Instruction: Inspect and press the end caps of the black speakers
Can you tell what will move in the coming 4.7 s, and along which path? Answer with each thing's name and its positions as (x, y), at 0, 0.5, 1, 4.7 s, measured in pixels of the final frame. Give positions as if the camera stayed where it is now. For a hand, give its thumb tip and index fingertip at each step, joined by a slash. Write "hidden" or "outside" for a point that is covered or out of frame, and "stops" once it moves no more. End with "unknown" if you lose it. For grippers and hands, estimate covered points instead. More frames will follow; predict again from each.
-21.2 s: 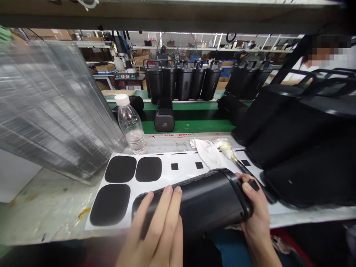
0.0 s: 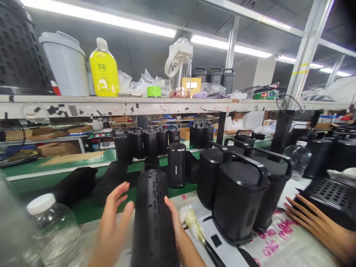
large black speaker with handle: (153, 221) (158, 227) (153, 236) (173, 229)
left hand: (130, 197)/(128, 183) (180, 144)/(173, 141) (169, 144)/(167, 150) (129, 238)/(130, 168)
right hand: (164, 196)/(157, 195) (166, 195)/(152, 204) (163, 197)/(148, 206) outside/(193, 193)

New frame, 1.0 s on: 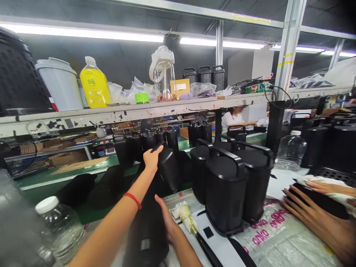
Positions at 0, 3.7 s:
large black speaker with handle: (148, 231) (155, 221)
left hand: (161, 146)/(159, 152) (97, 221)/(117, 171)
right hand: (157, 195)/(143, 205) (159, 251)/(175, 189)

